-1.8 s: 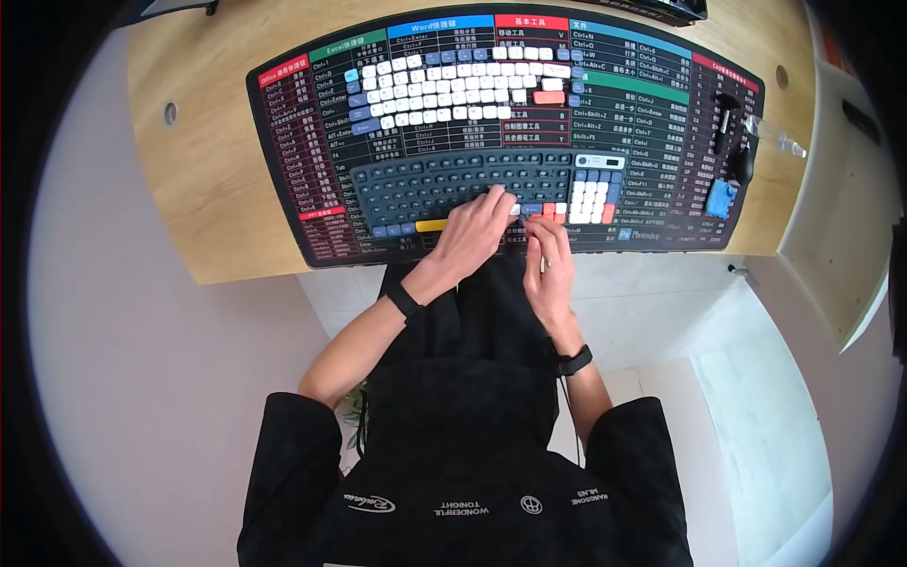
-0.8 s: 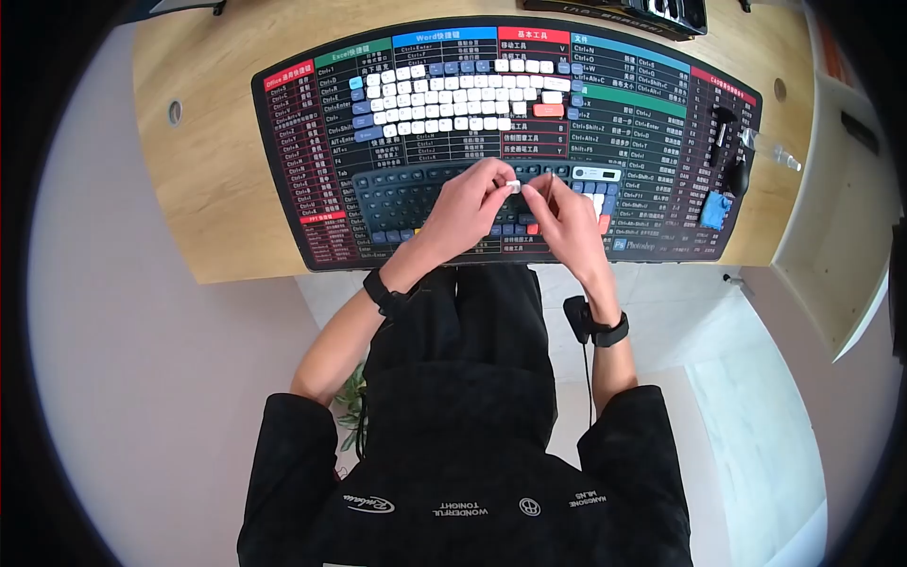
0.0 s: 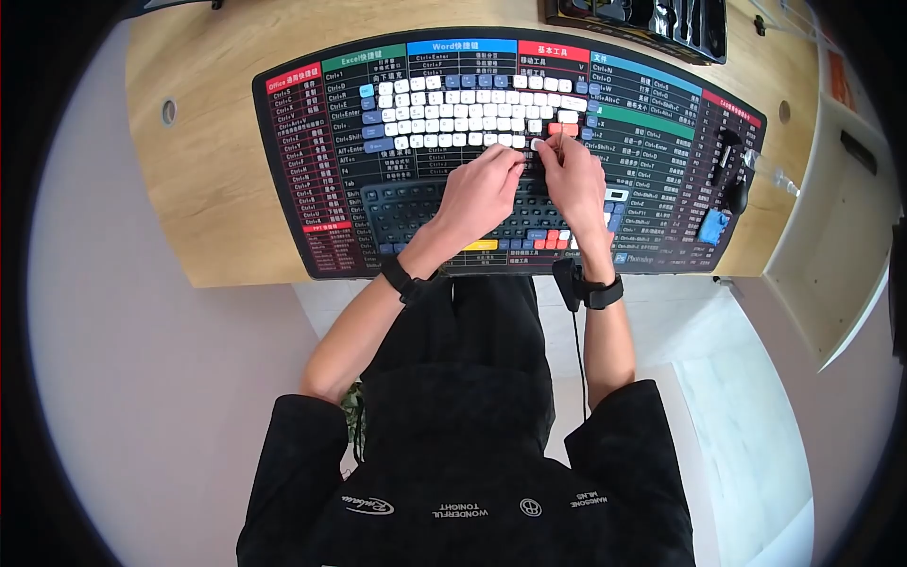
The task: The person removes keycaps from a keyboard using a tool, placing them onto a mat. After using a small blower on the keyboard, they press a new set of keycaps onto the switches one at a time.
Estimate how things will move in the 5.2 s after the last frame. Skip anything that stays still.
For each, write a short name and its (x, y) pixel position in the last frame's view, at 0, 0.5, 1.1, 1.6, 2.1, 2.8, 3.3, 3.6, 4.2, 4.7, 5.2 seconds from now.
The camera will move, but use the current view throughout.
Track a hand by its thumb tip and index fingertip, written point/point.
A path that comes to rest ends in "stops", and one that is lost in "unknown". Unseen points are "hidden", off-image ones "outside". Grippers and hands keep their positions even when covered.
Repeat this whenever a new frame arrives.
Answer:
metal pry tool: (560, 147) (558, 143) (581, 155) (575, 262) (577, 263) (591, 229) (590, 161) (576, 144) stops
wide blue Shift keycap: (538, 234) (538, 234) (538, 234) (538, 234) (538, 234) (541, 221) (561, 159) (550, 145) stops
left hand: (519, 169)/(520, 162) (518, 169)/(519, 156) (513, 191)/(510, 184) (531, 251)/(527, 232) (536, 240)/(533, 228) (538, 226)/(533, 218) (534, 177)/(534, 162) (537, 185)/(541, 157) (542, 184)/(546, 148) stops
right hand: (541, 144)/(547, 153) (539, 141)/(546, 151) (563, 152)/(560, 170) (582, 256)/(562, 247) (578, 256)/(558, 246) (583, 220)/(573, 232) (570, 163)/(571, 174) (562, 145)/(566, 154) stops

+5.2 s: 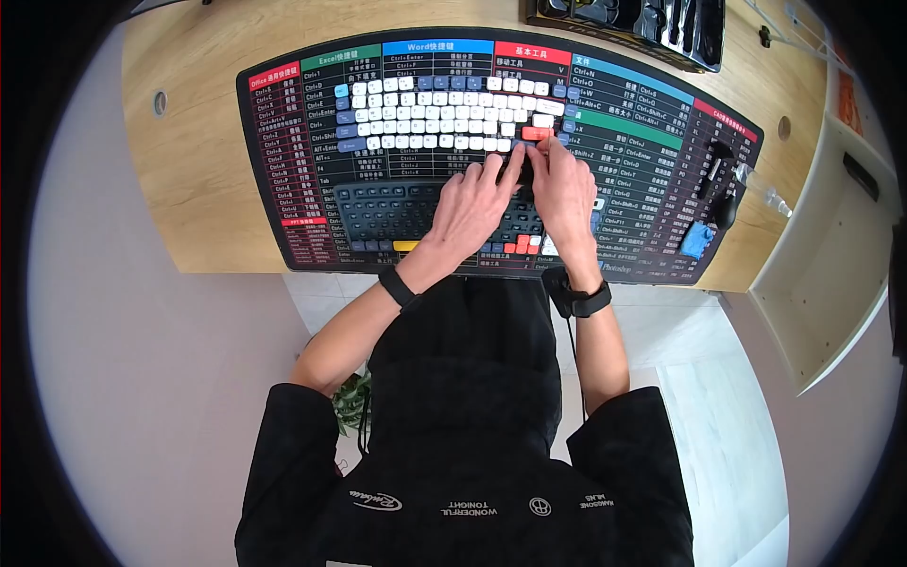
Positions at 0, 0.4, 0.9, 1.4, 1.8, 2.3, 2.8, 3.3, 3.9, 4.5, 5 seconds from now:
metal pry tool: (550, 146) (578, 163) (562, 273) (545, 282) (560, 265) (585, 257) (572, 188) (569, 171) (576, 145) (571, 148) (579, 184)
orange keycap: (523, 240) (523, 240) (523, 240) (523, 240) (523, 241) (528, 218) (534, 190) (539, 176) (547, 153) stops
left hand: (511, 187)/(519, 147) (510, 189)/(522, 147) (511, 255)/(506, 236) (517, 247)/(519, 237) (519, 248)/(517, 238) (526, 243)/(520, 236) (536, 198)/(541, 188) (537, 184)/(541, 171) (517, 175)/(528, 163) (514, 191)/(543, 157) (515, 190)/(542, 148)
right hand: (534, 149)/(542, 155) (563, 164)/(559, 178) (563, 264)/(548, 255) (541, 272)/(536, 256) (565, 258)/(542, 248) (579, 243)/(560, 255) (547, 196)/(552, 202) (544, 181)/(541, 190) (555, 153)/(557, 165) stops

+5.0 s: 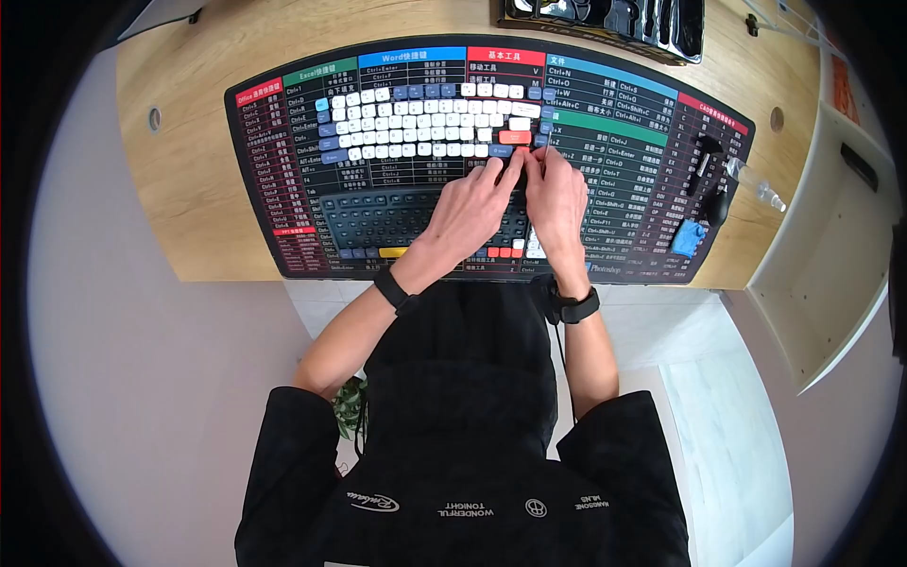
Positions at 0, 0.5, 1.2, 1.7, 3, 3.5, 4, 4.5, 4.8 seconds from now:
metal pry tool: (558, 186) (566, 226) (549, 277) (564, 258) (561, 140) (560, 140) (605, 173) (626, 225) (615, 236)
white keycap: (517, 244) (517, 244) (517, 244) (520, 248) (541, 156) stops
left hand: (495, 195)/(519, 151) (484, 234)/(505, 203) (512, 253)/(509, 240) (515, 254)/(512, 246) (503, 185)/(508, 189) (507, 187)/(510, 188) (481, 193)/(489, 190) (339, 239)/(341, 226) (329, 237)/(326, 240)
right hand: (529, 152)/(535, 165) (567, 212)/(554, 220) (543, 266)/(534, 252) (573, 248)/(541, 252) (545, 158)/(552, 165) (543, 158)/(552, 164) (597, 169)/(599, 183) (628, 218)/(623, 228) (598, 221)/(597, 224)

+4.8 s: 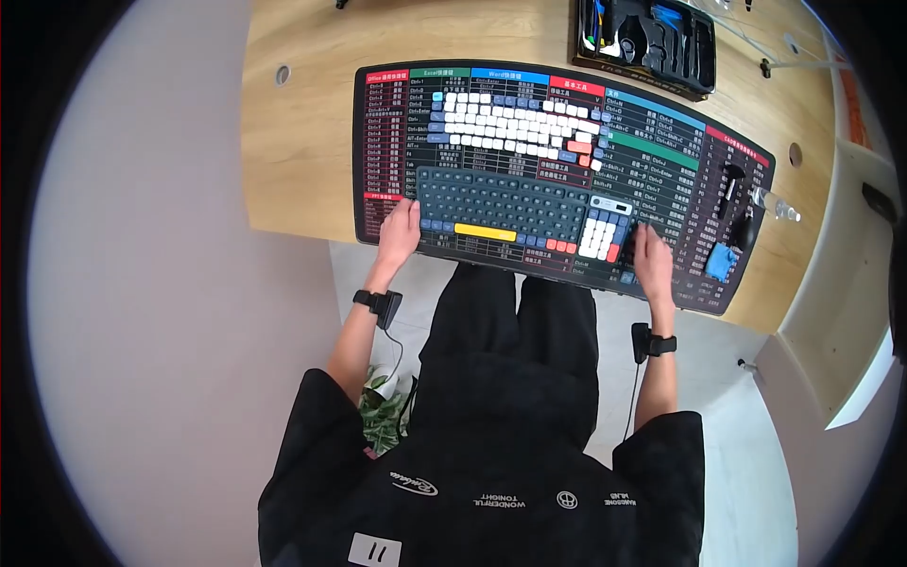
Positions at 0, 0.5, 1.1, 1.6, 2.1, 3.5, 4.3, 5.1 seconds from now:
metal pry tool: (655, 245) (634, 253) (433, 250) (440, 246) (454, 240) (438, 175) (439, 175) (449, 249)
small blue keycap: (427, 224) (427, 224) (427, 224) (427, 224) (421, 227) (435, 150) stops
left hand: (415, 204)/(410, 209) (418, 209)/(412, 205) (421, 231)/(419, 216) (420, 228)/(419, 215) (417, 226)/(415, 218) (432, 152)/(424, 156) (432, 152)/(422, 156) (434, 233)/(431, 218)
right hand: (641, 229)/(640, 235) (632, 243)/(622, 246) (431, 245)/(427, 232) (436, 239)/(430, 228) (454, 230)/(439, 231) (433, 160)/(438, 154) (433, 160)/(438, 156) (446, 243)/(442, 231)

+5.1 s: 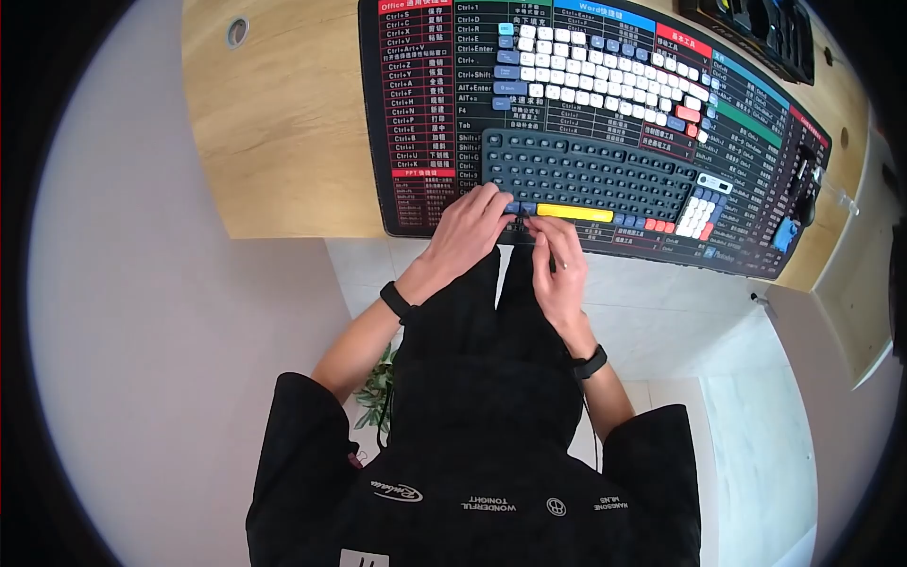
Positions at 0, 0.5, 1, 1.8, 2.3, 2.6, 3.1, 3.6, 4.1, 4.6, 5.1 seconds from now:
metal pry tool: (547, 247) (557, 234) (570, 220) (548, 104) (541, 104) (538, 106) (608, 175) (559, 247) (574, 226) (601, 179) (566, 123)
small blue keycap: (512, 207) (512, 207) (504, 192) (525, 103) stops
small blue keycap: (529, 208) (529, 208) (529, 208) (529, 208) (529, 208) (529, 208) (529, 208) (529, 208) (531, 210) (532, 163) (539, 127)
left hand: (510, 220)/(506, 200) (508, 216)/(506, 200) (506, 197)/(501, 188) (495, 104)/(464, 95) (513, 111)/(475, 95) (513, 110)/(474, 95) (502, 133)/(471, 122) (527, 219)/(523, 202) (522, 218)/(522, 202) (528, 174)/(522, 154) (536, 136)/(534, 114)
right hand: (539, 237)/(533, 221) (544, 226)/(533, 213) (577, 197)/(558, 213) (535, 105)/(546, 116) (532, 106)/(543, 114) (527, 105)/(540, 110) (610, 163)/(595, 173) (553, 242)/(550, 226) (592, 222)/(561, 219) (600, 159)/(585, 177) (550, 124)/(561, 139)

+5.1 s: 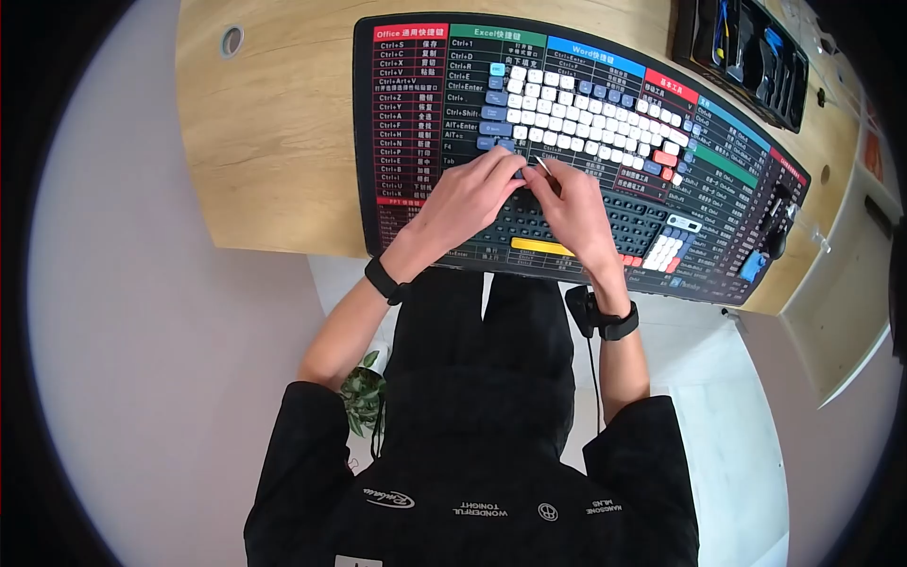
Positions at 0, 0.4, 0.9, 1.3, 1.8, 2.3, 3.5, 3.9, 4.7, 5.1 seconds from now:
metal pry tool: (546, 170) (538, 151) (538, 149) (583, 169) (602, 287) (605, 289) (611, 249) (607, 238) (585, 230) (582, 227)
small blue keycap: (520, 173) (524, 148) stops
left hand: (516, 182)/(517, 162) (499, 149)/(462, 127) (513, 152)/(470, 126) (497, 167)/(460, 149) (529, 259)/(526, 240) (523, 253)/(522, 240) stops
right hand: (531, 171)/(539, 184) (529, 150)/(539, 163) (531, 151)/(539, 160) (576, 163)/(574, 177) (606, 288)/(599, 273) (604, 289)/(601, 274) (621, 244)/(603, 243) (618, 231)/(604, 238) (587, 219)/(577, 232) (587, 214)/(579, 229)

